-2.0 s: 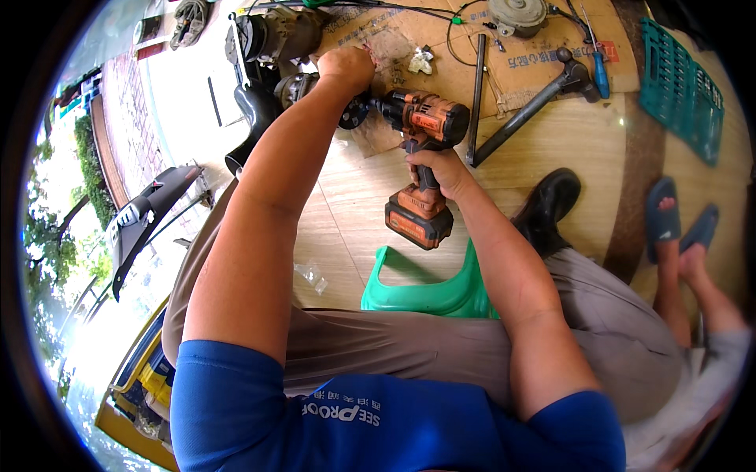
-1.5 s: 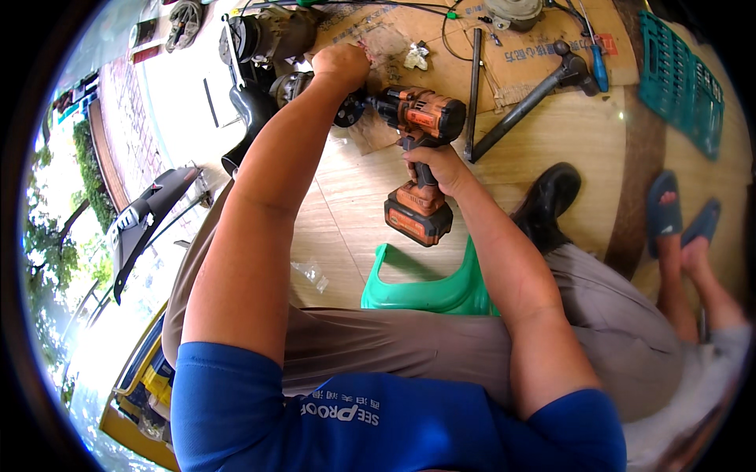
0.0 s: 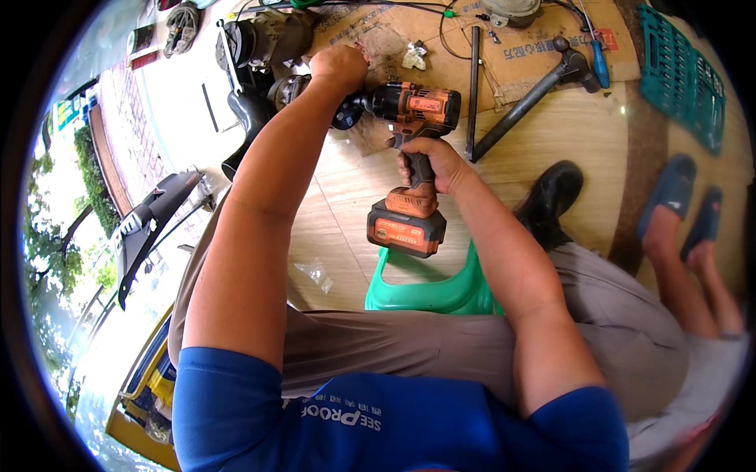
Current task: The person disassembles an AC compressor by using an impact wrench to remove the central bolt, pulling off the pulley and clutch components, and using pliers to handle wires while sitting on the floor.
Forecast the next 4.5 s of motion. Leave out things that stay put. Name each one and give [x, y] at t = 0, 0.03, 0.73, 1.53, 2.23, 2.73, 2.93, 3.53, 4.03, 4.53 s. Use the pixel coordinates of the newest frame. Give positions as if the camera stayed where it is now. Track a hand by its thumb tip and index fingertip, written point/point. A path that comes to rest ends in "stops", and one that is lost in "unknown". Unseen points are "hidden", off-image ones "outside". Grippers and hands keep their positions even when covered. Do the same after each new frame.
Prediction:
orange and black cordless impact wrench: [413, 156] [412, 156] [417, 149] [410, 156] [410, 159] [410, 159] [410, 158] [415, 160] [422, 158] [455, 139]
silver AC compressor with black pulley: [306, 98] [306, 98] [308, 99] [308, 98] [307, 97] [307, 97] [306, 96] [306, 97] [307, 95] [324, 89]
round dark clutch plate: [351, 112] [351, 112] [352, 112] [349, 110] [356, 111] [356, 111] [356, 109] [354, 112] [352, 109] [354, 90]
left hand: [352, 66]/[349, 67] [352, 66]/[349, 67] [356, 64]/[351, 64] [351, 72]/[347, 67] [355, 67]/[351, 65] [354, 62]/[352, 64] [354, 62]/[352, 65] [353, 67]/[351, 64] [352, 65]/[348, 65] [326, 108]/[325, 108]
right hand: [405, 144]/[392, 146] [403, 145]/[391, 147] [403, 152]/[397, 145] [398, 149]/[389, 146] [399, 148]/[388, 148] [400, 152]/[389, 148] [403, 150]/[391, 148] [404, 152]/[395, 149] [414, 152]/[404, 152] [446, 136]/[441, 134]

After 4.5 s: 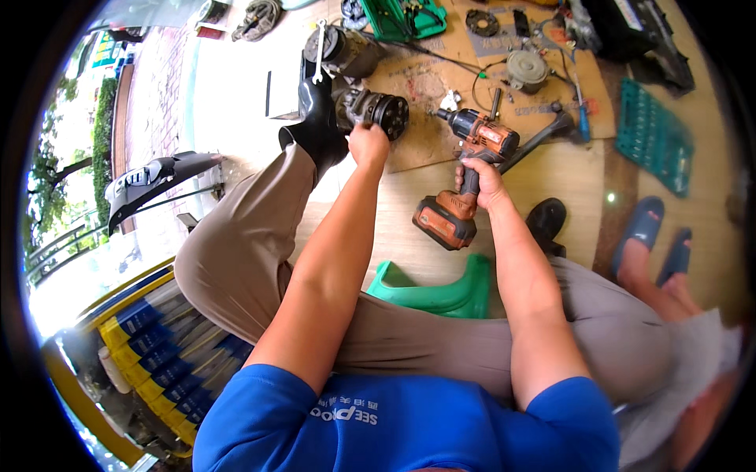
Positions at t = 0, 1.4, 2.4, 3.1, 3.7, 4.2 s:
orange and black cordless impact wrench: [469, 171] [305, 138] [277, 143] [253, 143] stops
silver AC compressor with black pulley: [371, 111] hidden [373, 113] [366, 118] [367, 122] [480, 142]
round dark clutch plate: [396, 118] hidden [408, 117] [394, 125] [402, 130] [518, 130]
left hand: [379, 119]/[376, 121] [258, 124]/[271, 120] [237, 142]/[252, 133] [337, 104]/[320, 114] [339, 104]/[332, 116] [438, 133]/[445, 145]
right hand: [467, 159]/[463, 159] [340, 167]/[337, 132] [426, 148]/[441, 144] [414, 107]/[405, 123] [399, 101]/[393, 110] [474, 105]/[488, 106]

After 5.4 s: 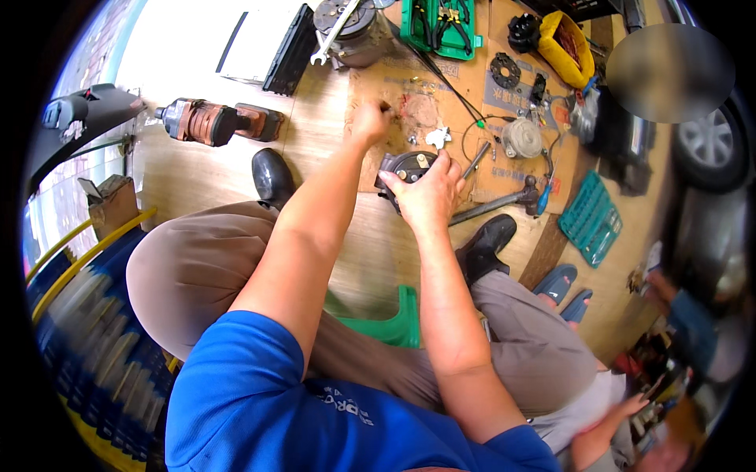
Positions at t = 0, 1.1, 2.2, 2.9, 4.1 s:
round dark clutch plate: [415, 170] [422, 184] [422, 184] [422, 184] [412, 189]
small central bolt: [385, 107] [588, 157] [491, 165] hidden hidden
left hand: [392, 112]/[387, 107] [579, 132]/[573, 144] [461, 106]/[437, 70] [481, 112]/[437, 87] [426, 110]/[443, 77]
right hand: [391, 176]/[448, 149] [614, 211]/[645, 135] [486, 167]/[489, 167] [443, 164]/[459, 144] [401, 199]/[427, 143]

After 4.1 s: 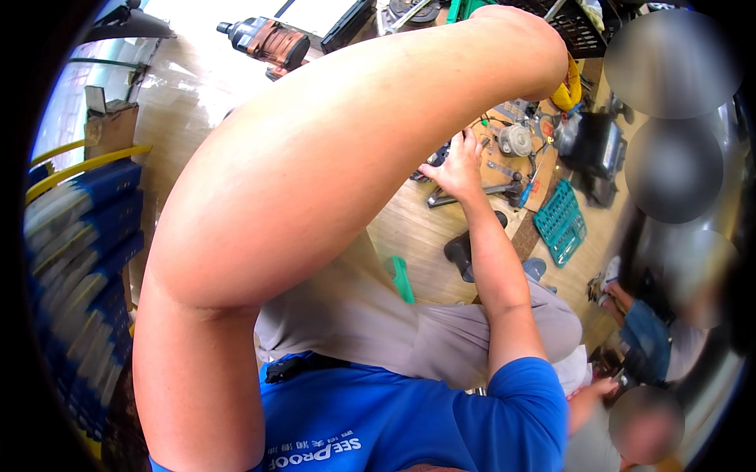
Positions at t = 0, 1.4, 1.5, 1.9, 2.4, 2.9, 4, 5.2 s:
round dark clutch plate: [442, 156] hidden hidden [503, 140] [552, 158] [583, 155] [495, 185] [482, 182]
left hand: [520, 81]/[525, 69] [535, 91]/[539, 76] [534, 89]/[538, 75] [524, 79]/[527, 67] [532, 88]/[504, 69] [577, 136]/[578, 111] [517, 126]/[514, 99] [511, 127]/[506, 101]
right hand: [425, 167]/[458, 124] [450, 157]/[460, 134] [452, 155]/[462, 133] [506, 143]/[501, 127] [570, 175]/[541, 119] [601, 170]/[567, 108] [498, 188]/[496, 185] [483, 186]/[481, 183]

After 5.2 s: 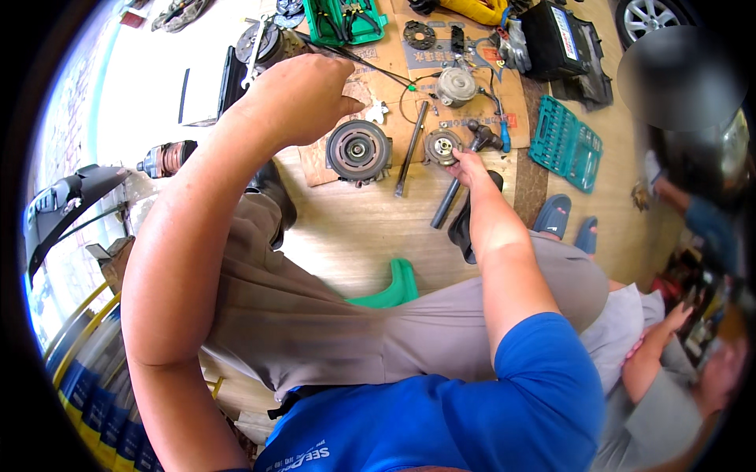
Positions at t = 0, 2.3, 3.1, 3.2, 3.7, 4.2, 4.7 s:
silver AC compressor with black pulley: [358, 152] [340, 161] [333, 165] [331, 166] [336, 168] [341, 165] [343, 166]
left hand: [353, 100]/[337, 77] [327, 85]/[331, 73] [345, 96]/[334, 81] [344, 98]/[336, 82] [341, 95]/[331, 76] [346, 97]/[332, 82] [347, 103]/[320, 92]
right hand: [452, 147]/[450, 145] [367, 154]/[375, 145] [346, 175]/[372, 116] [345, 174]/[368, 114] [368, 173]/[377, 113] [378, 165]/[378, 118] [378, 158]/[385, 123]

